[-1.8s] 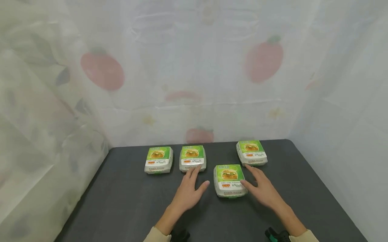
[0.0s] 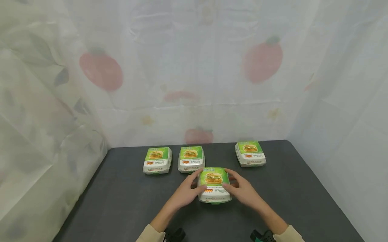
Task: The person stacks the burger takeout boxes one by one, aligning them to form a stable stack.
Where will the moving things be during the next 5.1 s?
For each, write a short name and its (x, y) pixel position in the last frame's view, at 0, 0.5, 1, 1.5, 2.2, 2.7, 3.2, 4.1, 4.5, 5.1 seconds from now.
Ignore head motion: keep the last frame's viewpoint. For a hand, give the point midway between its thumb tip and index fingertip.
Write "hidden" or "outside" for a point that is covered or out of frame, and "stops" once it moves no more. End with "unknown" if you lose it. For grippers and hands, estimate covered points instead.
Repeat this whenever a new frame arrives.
green and white burger box: (214, 185) (208, 195) stops
left hand: (200, 178) (194, 187) (193, 190) stops
right hand: (220, 177) (213, 186) (213, 188) (224, 179) (244, 155) (251, 147) stops

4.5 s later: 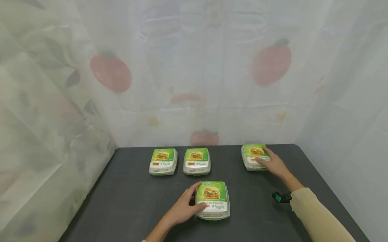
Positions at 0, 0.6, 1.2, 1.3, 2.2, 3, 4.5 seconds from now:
green and white burger box: (256, 157) (256, 156) (247, 161) (245, 161) (227, 179) (224, 185) (213, 189)
right hand: (256, 153) (258, 152) (251, 156) (249, 156) (229, 173) (226, 177) (221, 187)

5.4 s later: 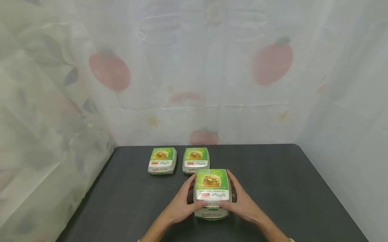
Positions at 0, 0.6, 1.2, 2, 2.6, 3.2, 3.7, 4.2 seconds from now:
green and white burger box: (162, 161) (162, 161) (162, 161) (162, 161) (163, 160) (160, 158) (161, 154) (168, 149)
left hand: (196, 186) (191, 182) (166, 163) (153, 156) (156, 159) (153, 157) (153, 153) (160, 150)

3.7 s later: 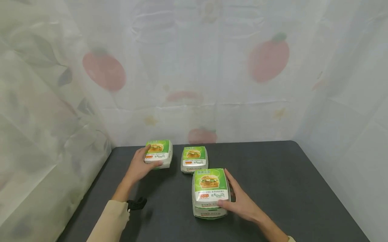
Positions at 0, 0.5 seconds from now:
green and white burger box: (158, 154) (165, 149)
left hand: (150, 153) (157, 150)

